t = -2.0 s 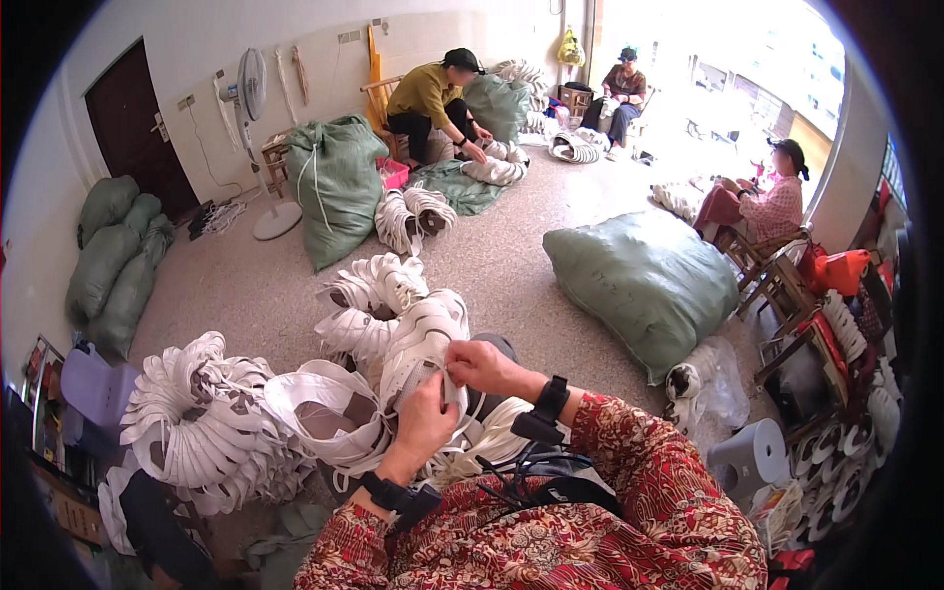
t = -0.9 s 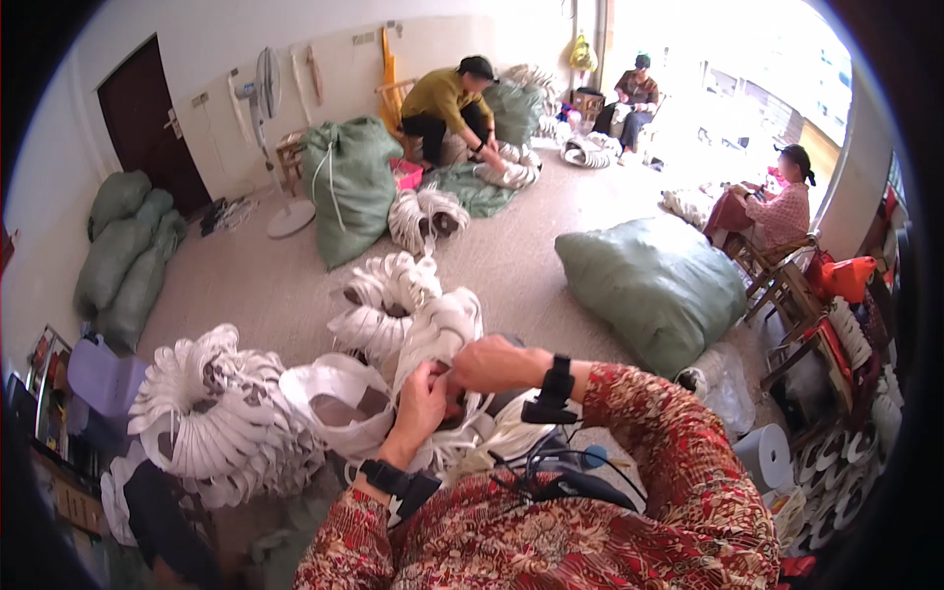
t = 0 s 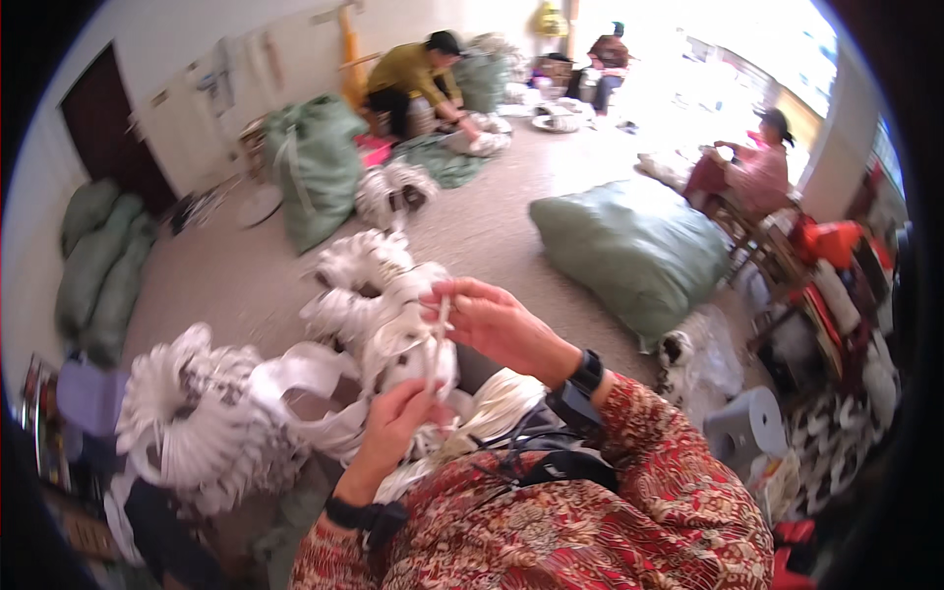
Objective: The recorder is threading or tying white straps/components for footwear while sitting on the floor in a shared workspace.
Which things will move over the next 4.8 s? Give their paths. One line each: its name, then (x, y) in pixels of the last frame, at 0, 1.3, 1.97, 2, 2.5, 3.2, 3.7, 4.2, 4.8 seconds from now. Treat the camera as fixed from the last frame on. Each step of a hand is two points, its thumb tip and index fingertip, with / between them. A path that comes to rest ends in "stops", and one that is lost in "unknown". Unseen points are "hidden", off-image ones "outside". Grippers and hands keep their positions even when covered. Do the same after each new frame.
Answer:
white shoelace: (438, 342) (460, 374) (427, 363) (427, 359) (432, 344) (413, 357) stops
left hand: (418, 392)/(432, 385) (432, 395)/(436, 403) (418, 365)/(413, 361) (422, 364)/(418, 360) (405, 405)/(402, 398) (403, 352)/(404, 305) (399, 368)/(416, 353) (414, 365)/(415, 348) (410, 364)/(414, 350)
right hand: (463, 298)/(442, 287) (508, 349)/(509, 355) (442, 368)/(435, 360) (440, 366)/(434, 359) (445, 350)/(445, 351) (430, 353)/(433, 354) (426, 356)/(428, 358) (438, 361)/(440, 363) (429, 362)/(433, 363)

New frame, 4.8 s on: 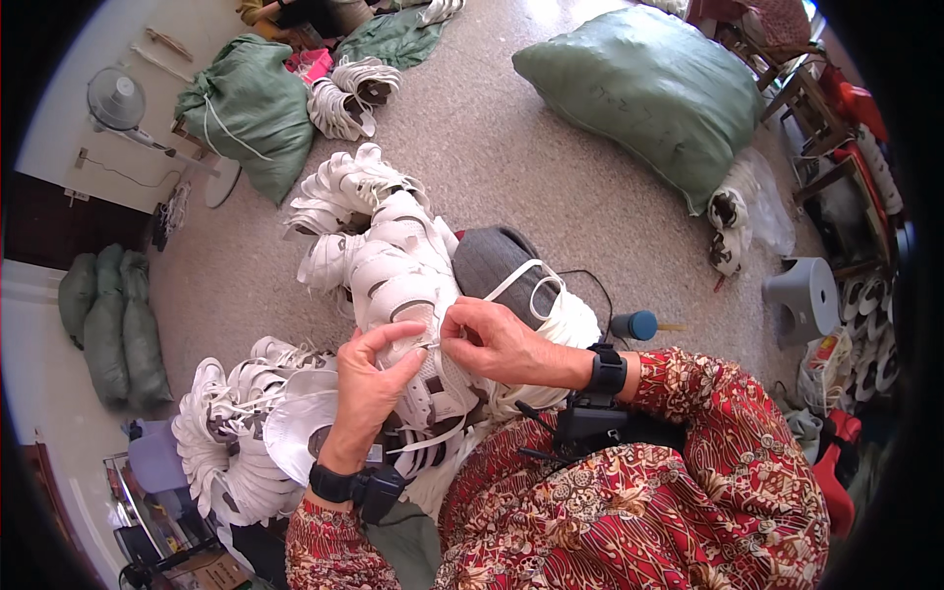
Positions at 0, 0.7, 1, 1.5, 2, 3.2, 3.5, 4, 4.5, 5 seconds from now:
white shoelace: (434, 344) (417, 329) (390, 317) (345, 367) (410, 348) (454, 316) (447, 327) (448, 311) (483, 303) (449, 310)
white shoe upper with brown patches: (431, 376) (426, 371) (426, 371) (426, 367) (429, 370) (431, 366) (431, 366) (429, 355) (426, 369) (423, 363)
left hand: (423, 354)/(423, 330) (397, 323)/(419, 316) (371, 312)/(404, 311) (407, 370)/(404, 355) (369, 429)/(389, 416) (395, 333)/(398, 331) (399, 332)/(397, 329) (410, 356)/(393, 328) (390, 341)/(394, 330) (381, 338)/(373, 322)
right hand: (447, 345)/(453, 339) (434, 338)/(435, 326) (421, 345)/(410, 331) (298, 388)/(295, 376) (412, 322)/(405, 313) (542, 278)/(539, 272) (508, 320)/(499, 315) (445, 357)/(425, 342) (411, 338)/(416, 327) (426, 376)/(432, 365)

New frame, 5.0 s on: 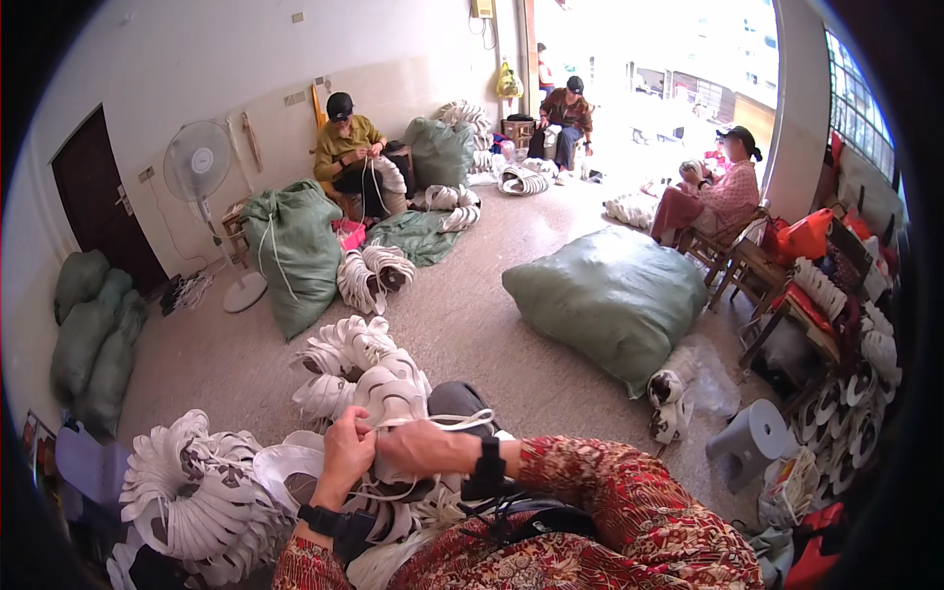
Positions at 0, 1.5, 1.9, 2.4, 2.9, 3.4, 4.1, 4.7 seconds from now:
white shoelace: (420, 423) (415, 432) (402, 445) (388, 447) (409, 427) (404, 431) (411, 428) (394, 421)
left hand: (368, 431)/(366, 419) (402, 452)/(399, 447) (398, 458)/(399, 453) (361, 469)/(367, 464) (383, 475)/(393, 469) (388, 469)/(385, 459) (387, 468)/(393, 462) (375, 436)/(382, 425)
right hand: (394, 465)/(400, 459) (424, 416)/(420, 418) (401, 438)/(391, 437) (405, 452)/(401, 445) (395, 458)/(388, 447) (399, 466)/(395, 461) (409, 478)/(414, 465) (405, 438)/(401, 431)

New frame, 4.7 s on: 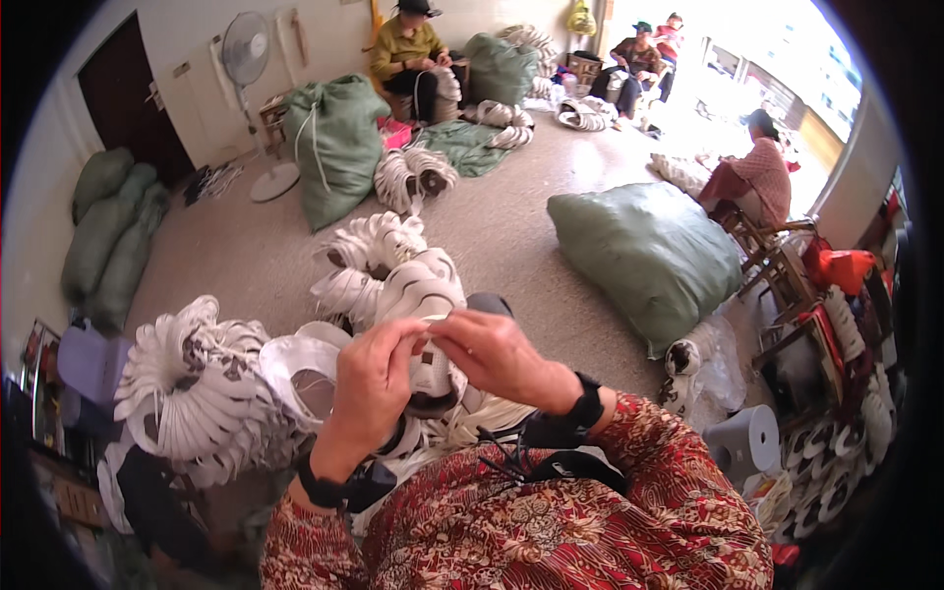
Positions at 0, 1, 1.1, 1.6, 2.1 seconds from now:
white shoelace: (432, 322) (413, 398) (422, 375) (427, 337) (416, 342)
left hand: (408, 336)/(418, 324) (443, 363)/(393, 315) (452, 388)/(412, 330) (466, 408)/(463, 405) (448, 393)/(446, 381)
right hand: (441, 342)/(438, 334) (410, 552)/(401, 560) (432, 474)/(414, 494) (450, 323)/(452, 324) (378, 289)/(381, 285)

